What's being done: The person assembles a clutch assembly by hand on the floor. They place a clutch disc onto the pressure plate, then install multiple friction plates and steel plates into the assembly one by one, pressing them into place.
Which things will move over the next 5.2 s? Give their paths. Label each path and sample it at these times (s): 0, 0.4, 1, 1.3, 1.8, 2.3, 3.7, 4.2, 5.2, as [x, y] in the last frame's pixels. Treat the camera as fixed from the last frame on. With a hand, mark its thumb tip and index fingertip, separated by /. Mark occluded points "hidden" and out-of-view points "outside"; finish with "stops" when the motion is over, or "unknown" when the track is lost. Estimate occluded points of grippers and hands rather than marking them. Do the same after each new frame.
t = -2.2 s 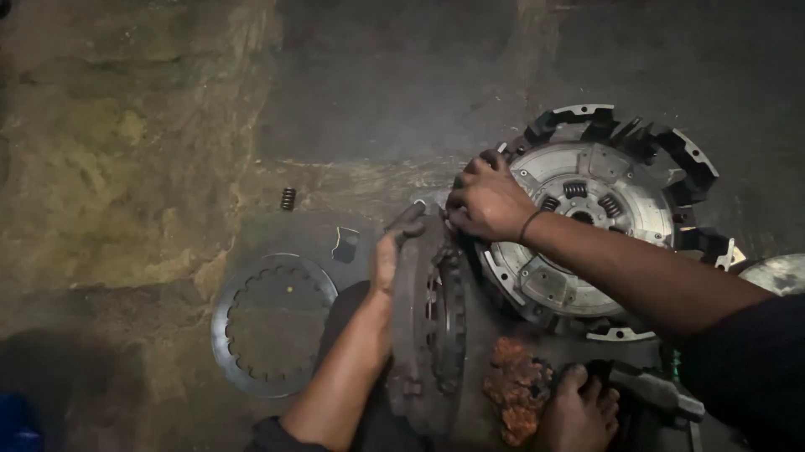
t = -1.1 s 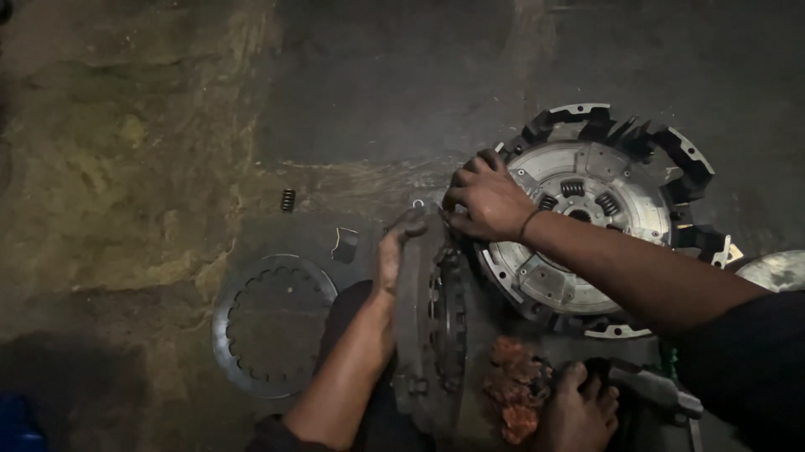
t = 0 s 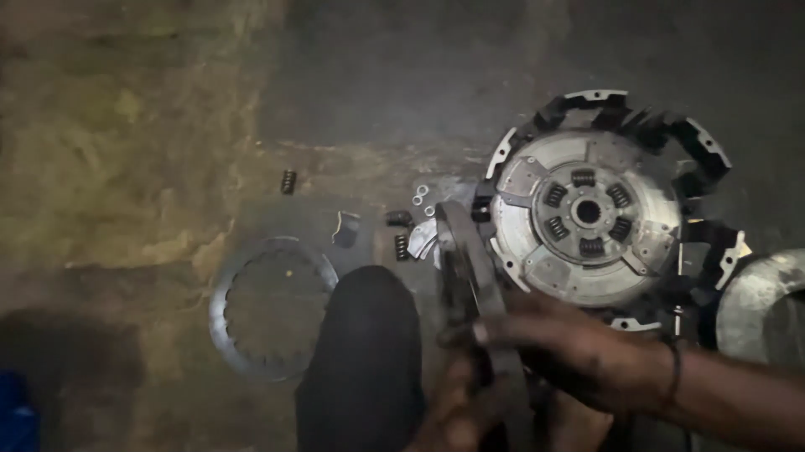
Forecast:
dark grey ring-shaped pressure plate: [481, 324] [489, 334] [467, 346] [456, 333] [450, 324] [441, 345] [472, 340] [477, 334] [479, 331]
small dark bolt: [410, 225] [410, 225] [410, 225] hidden hidden hidden [558, 275] [534, 229] [513, 229]
left hand: [465, 325]/[513, 339] [462, 344]/[502, 352] [490, 326]/[507, 325] [457, 334]/[465, 325] [441, 329]/[441, 287] [420, 366]/[418, 335] [443, 282]/[488, 314] [483, 324]/[498, 313] [491, 285]/[505, 291]
right hand: [483, 329]/[456, 334] [516, 408]/[500, 351] [492, 248]/[481, 225] [398, 221]/[410, 207] [418, 236]/[420, 218] [437, 215]/[448, 196] [561, 284]/[546, 267] [547, 234]/[534, 217] [513, 242]/[507, 219]

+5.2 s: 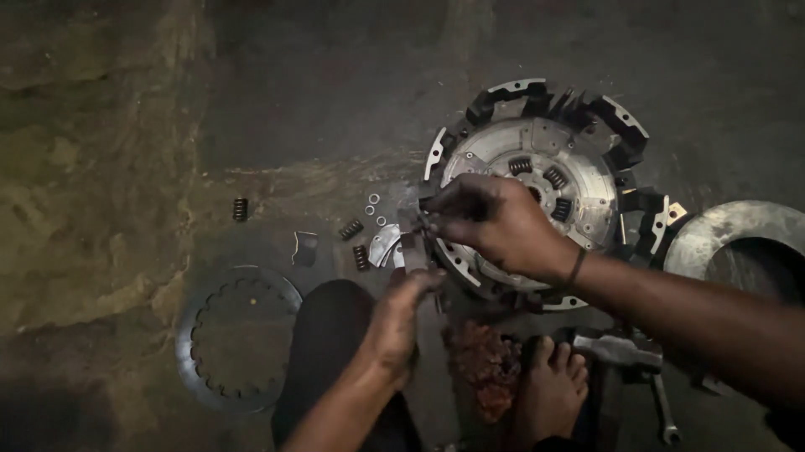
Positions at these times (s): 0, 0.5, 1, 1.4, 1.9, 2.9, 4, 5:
dark grey ring-shaped pressure plate: [425, 320] [422, 321] [418, 321] [418, 320] [415, 321] [414, 321] [420, 287] [418, 308]
left hand: [429, 273]/[446, 278] [424, 262]/[441, 270] [421, 261]/[435, 267] [420, 261]/[434, 275] [416, 256]/[435, 264] [416, 259]/[428, 271] [415, 257]/[434, 267] [418, 261]/[433, 274]
right hand: [440, 229]/[433, 208] [433, 219]/[433, 210] [429, 188]/[433, 221] [430, 186]/[435, 231] [429, 222]/[422, 206] [435, 231]/[423, 199] [430, 206]/[429, 230] [429, 204]/[430, 228]

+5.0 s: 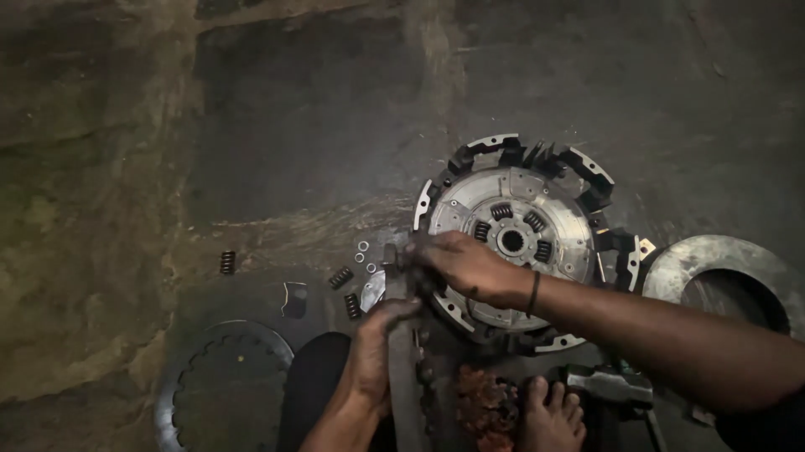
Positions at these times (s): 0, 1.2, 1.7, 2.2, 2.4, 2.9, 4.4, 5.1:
left hand: [404, 304]/[419, 317] [406, 305]/[420, 318] [400, 311]/[414, 319] [419, 265]/[438, 270] [408, 296]/[427, 295] [408, 306]/[427, 319] stops
right hand: [412, 249]/[413, 271] [522, 399]/[542, 380] [514, 373]/[529, 354] [471, 347]/[472, 309] [491, 331]/[481, 264] [421, 267]/[408, 246] [415, 264]/[411, 266] [411, 261]/[407, 269]

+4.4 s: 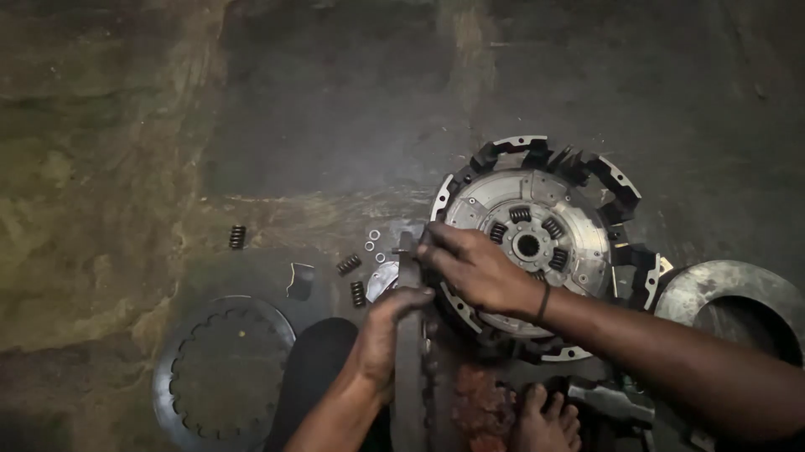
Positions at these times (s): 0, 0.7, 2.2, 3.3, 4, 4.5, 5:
dark grey ring-shaped pressure plate: [411, 349] [413, 351] [410, 370] [470, 299] [554, 260] [541, 253] [535, 255]
left hand: [416, 292]/[435, 309] [417, 290]/[429, 307] [450, 402]/[426, 306] [376, 83]/[379, 121] [525, 214]/[497, 187] [516, 213]/[492, 188] [504, 202]/[494, 186]
right hand: [425, 252]/[421, 254] [422, 248]/[416, 256] outside/[413, 433] [561, 440]/[518, 369] [573, 353]/[552, 322] [558, 344]/[539, 309] [531, 345]/[531, 313]

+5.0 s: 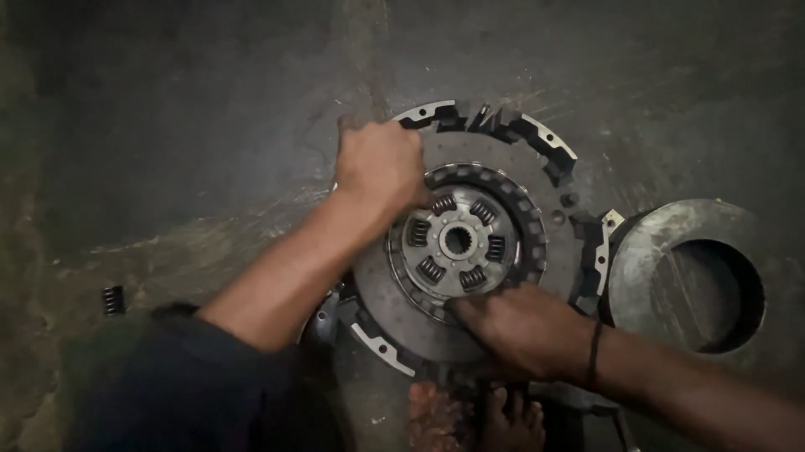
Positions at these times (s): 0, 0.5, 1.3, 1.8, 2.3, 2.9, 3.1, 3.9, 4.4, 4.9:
dark grey ring-shaped pressure plate: [465, 247] [450, 243] [452, 236] [453, 242] [456, 232] stops
left hand: [420, 187]/[405, 168] [334, 149]/[302, 137] [381, 195]/[332, 176] [380, 196]/[339, 173] [384, 192]/[338, 174] [369, 209]/[339, 200] [365, 205]/[338, 196] [375, 207]/[339, 196] stops
right hand: [474, 356]/[472, 313] [506, 284]/[515, 237] [482, 315]/[498, 268] [471, 317]/[483, 273] [525, 259]/[543, 233] [537, 231]/[561, 229] [535, 228]/[564, 225] [535, 229]/[558, 239] [538, 232]/[566, 237] [537, 232]/[567, 235]

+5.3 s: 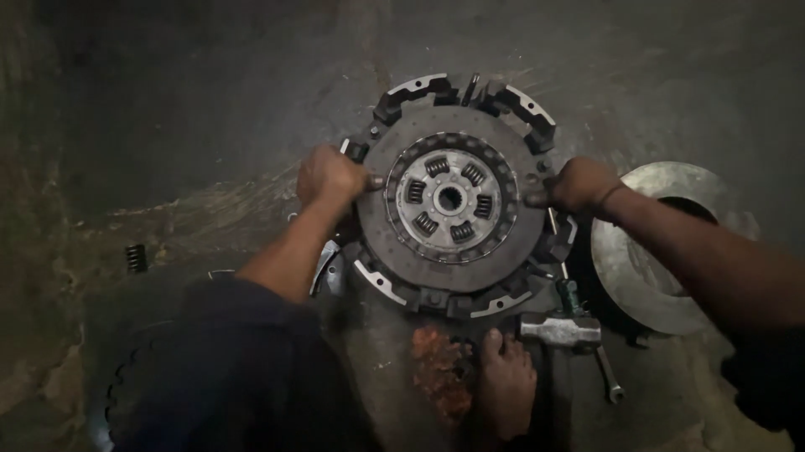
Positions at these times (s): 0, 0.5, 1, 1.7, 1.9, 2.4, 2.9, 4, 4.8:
right hand: [528, 201]/[559, 201] [527, 201]/[558, 204] [530, 203]/[561, 204] [528, 200]/[548, 209] [529, 203]/[543, 206] [528, 207]/[553, 206] stops

